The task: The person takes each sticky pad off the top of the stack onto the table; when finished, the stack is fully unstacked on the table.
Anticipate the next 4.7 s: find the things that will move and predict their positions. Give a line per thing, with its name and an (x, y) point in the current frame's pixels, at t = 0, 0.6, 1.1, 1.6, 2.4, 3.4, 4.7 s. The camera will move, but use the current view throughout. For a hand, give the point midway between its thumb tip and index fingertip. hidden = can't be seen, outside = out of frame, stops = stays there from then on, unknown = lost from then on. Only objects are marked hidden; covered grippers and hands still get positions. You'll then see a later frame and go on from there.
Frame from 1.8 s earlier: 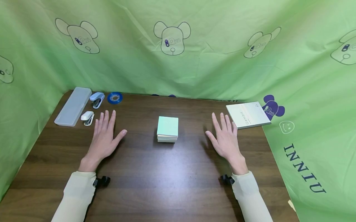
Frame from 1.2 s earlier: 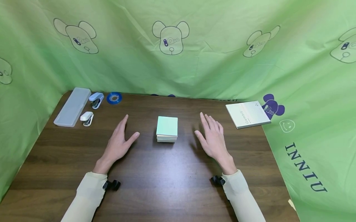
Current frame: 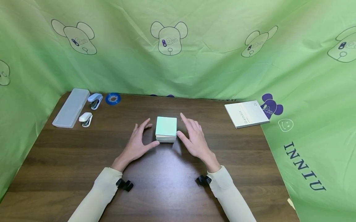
mint green sticky pad: (166, 126) (166, 126) (166, 126) (169, 126) (171, 127) (176, 125) (187, 114)
right hand: (181, 122) (175, 127) (173, 127) (176, 128) (177, 128) (182, 128) (193, 117)

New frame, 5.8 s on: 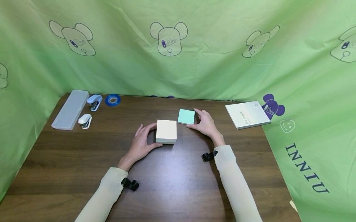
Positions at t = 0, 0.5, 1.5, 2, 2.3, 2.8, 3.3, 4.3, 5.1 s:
mint green sticky pad: (186, 117) (186, 115) (184, 108) stops
right hand: (193, 117) (193, 117) (189, 109) (189, 109) (189, 109) (192, 109) (191, 113) (177, 124) (175, 132)

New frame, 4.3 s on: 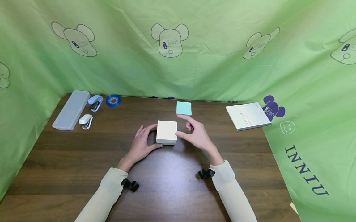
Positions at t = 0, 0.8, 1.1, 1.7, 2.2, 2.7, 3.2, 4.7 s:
cream sticky pad: (167, 130) (169, 131) (171, 131) (171, 131) (174, 129) (184, 126) (194, 125) (200, 125)
right hand: (178, 125) (176, 133) (178, 133) (178, 134) (181, 132) (189, 129) (200, 128) (204, 127)

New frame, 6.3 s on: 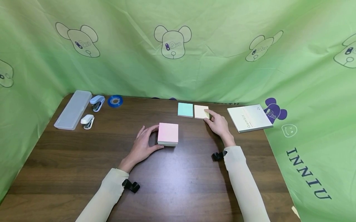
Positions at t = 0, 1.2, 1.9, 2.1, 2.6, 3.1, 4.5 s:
right hand: (207, 114) (207, 114) (207, 114) (207, 114) (207, 114) (208, 114) (194, 118)

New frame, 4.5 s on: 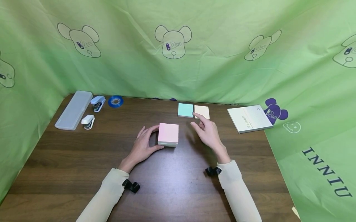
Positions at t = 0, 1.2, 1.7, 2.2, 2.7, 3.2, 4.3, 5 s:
light pink sticky pad: (169, 133) (169, 133) (169, 133) (171, 133) (172, 133) (174, 133) (180, 132) (190, 129)
right hand: (194, 118) (177, 134) (176, 134) (179, 135) (179, 135) (181, 137) (187, 135) (197, 132)

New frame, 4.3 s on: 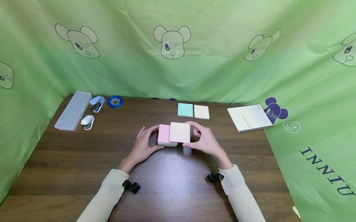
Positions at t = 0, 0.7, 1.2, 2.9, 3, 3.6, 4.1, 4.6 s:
light pink sticky pad: (180, 132) (190, 129) (197, 130) (216, 130) (217, 129) (218, 128) (219, 126) (219, 121)
right hand: (186, 135) (196, 132) (203, 133) (223, 133) (224, 133) (226, 131) (225, 130) (225, 125)

